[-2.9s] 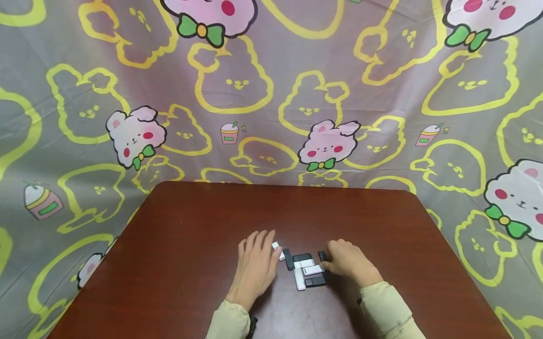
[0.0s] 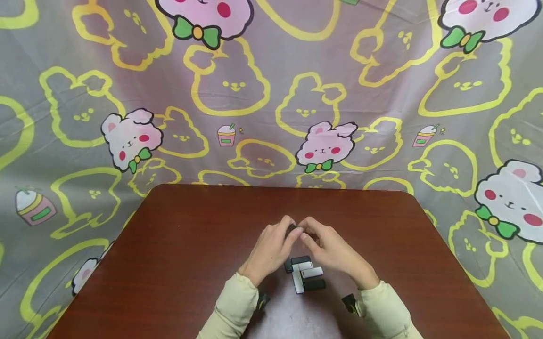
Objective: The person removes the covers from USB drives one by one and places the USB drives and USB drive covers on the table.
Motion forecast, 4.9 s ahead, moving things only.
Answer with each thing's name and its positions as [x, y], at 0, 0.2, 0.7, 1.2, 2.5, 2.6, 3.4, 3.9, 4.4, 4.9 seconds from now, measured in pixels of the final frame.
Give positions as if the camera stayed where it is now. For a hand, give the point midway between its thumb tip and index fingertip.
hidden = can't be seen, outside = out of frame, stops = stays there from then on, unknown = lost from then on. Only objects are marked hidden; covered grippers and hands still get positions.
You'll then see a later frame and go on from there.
black USB drive: [299, 230] [299, 231] [300, 231] [301, 232] [335, 208] [338, 207] [350, 215] [354, 219] stops
black USB cover: [292, 228] [292, 230] hidden hidden hidden hidden hidden [277, 229] [276, 229] [267, 223]
left hand: [299, 231] [299, 234] [298, 237] [292, 231] [286, 231] [286, 232] [283, 233] [280, 232] [278, 232] [269, 225]
right hand: [298, 238] [297, 240] [295, 242] [297, 238] [337, 213] [341, 212] [352, 218] [356, 223] [357, 225] [359, 221]

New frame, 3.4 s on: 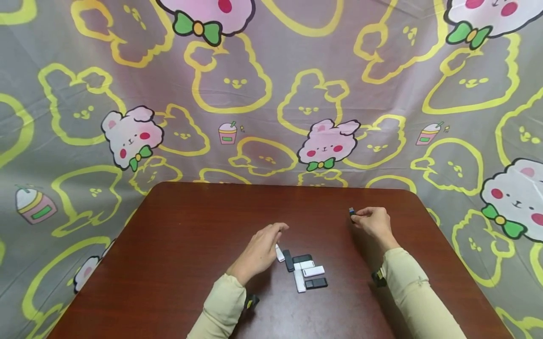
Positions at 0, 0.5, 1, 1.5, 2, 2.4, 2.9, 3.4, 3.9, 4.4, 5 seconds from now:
black USB cover: hidden [278, 228] [277, 228] [269, 222] [262, 216] stops
left hand: [285, 232] [282, 231] [280, 231] [271, 224] [263, 218] [263, 217] [262, 218] [262, 216] [261, 216] [259, 210] [256, 237]
right hand: [354, 217] [358, 222] [359, 224] [361, 220] [353, 214] [341, 220] [326, 241] [322, 248] [321, 250] [320, 249] [315, 268]

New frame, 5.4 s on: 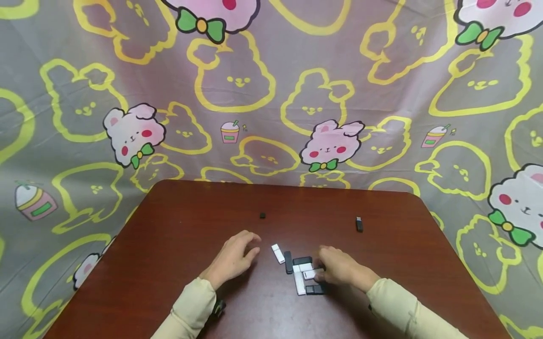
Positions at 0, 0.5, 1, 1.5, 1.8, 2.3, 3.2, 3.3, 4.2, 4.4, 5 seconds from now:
white USB drive: [311, 274] [314, 275] [317, 246] [311, 239] [311, 239] [316, 235] [311, 228] [310, 229] [308, 243] [308, 244] [311, 239]
white USB cover: hidden hidden [311, 243] [307, 236] [306, 235] [307, 234] [310, 224] [307, 225] [302, 237] [302, 237] [286, 218]
left hand: [259, 246] [262, 249] [276, 241] [301, 233] [310, 239] [308, 238] [311, 230] [311, 232] [309, 244] [309, 244] [294, 225]
right hand: [316, 276] [317, 277] [320, 255] [312, 248] [311, 248] [313, 242] [309, 237] [309, 238] [303, 253] [303, 253] [307, 243]

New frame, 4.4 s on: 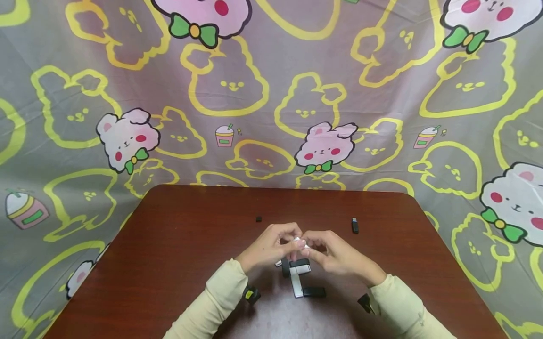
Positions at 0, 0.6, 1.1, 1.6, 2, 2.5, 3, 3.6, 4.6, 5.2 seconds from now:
white USB drive: [304, 246] [306, 241] [326, 210] [341, 202] [345, 204] [347, 208] [344, 217] [343, 222] stops
white USB cover: [297, 239] [281, 220] hidden hidden hidden hidden [275, 224] [266, 217] [266, 209] [266, 210]
left hand: [304, 246] [290, 227] [282, 223] [280, 229] [280, 232] [281, 236] [278, 226] [268, 220] [266, 210] [267, 212]
right hand: [299, 254] [302, 244] [327, 217] [342, 206] [346, 207] [348, 212] [347, 223] [349, 227] [352, 210] [334, 217]

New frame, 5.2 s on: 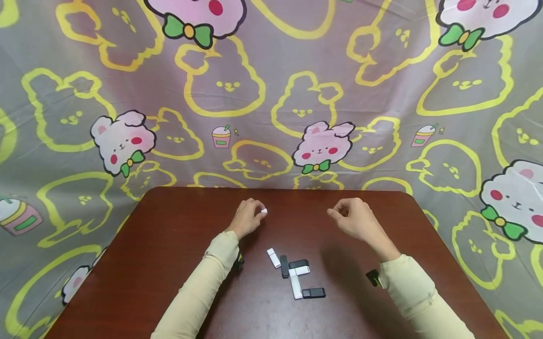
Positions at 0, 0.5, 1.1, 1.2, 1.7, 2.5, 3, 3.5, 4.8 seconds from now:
black USB drive: [299, 264] [299, 264] [299, 264] [299, 264] [299, 264] [299, 264] [295, 264] [296, 263] [297, 233]
black USB cover: hidden hidden hidden hidden hidden hidden hidden [291, 263] [291, 231]
left hand: [265, 213] [265, 219] [264, 221] [264, 221] [258, 214] [245, 241] [248, 253] [249, 258] [282, 235]
right hand: [332, 217] [321, 228] [318, 233] [318, 234] [317, 233] [299, 243] [297, 259] [300, 262] [300, 237]

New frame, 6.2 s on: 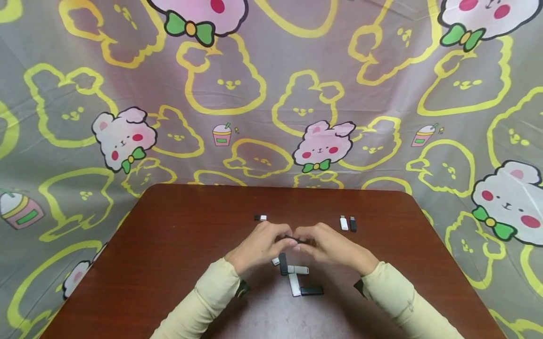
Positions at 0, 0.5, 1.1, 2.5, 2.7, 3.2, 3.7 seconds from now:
black USB drive: [296, 239] [296, 242] [299, 243] [326, 193] [332, 191] [339, 191] [341, 194]
left hand: [295, 244] [292, 247] [289, 244] [269, 226] stops
right hand: [294, 251] [292, 253] [292, 251] [323, 197] [327, 193] [339, 194] [342, 200]

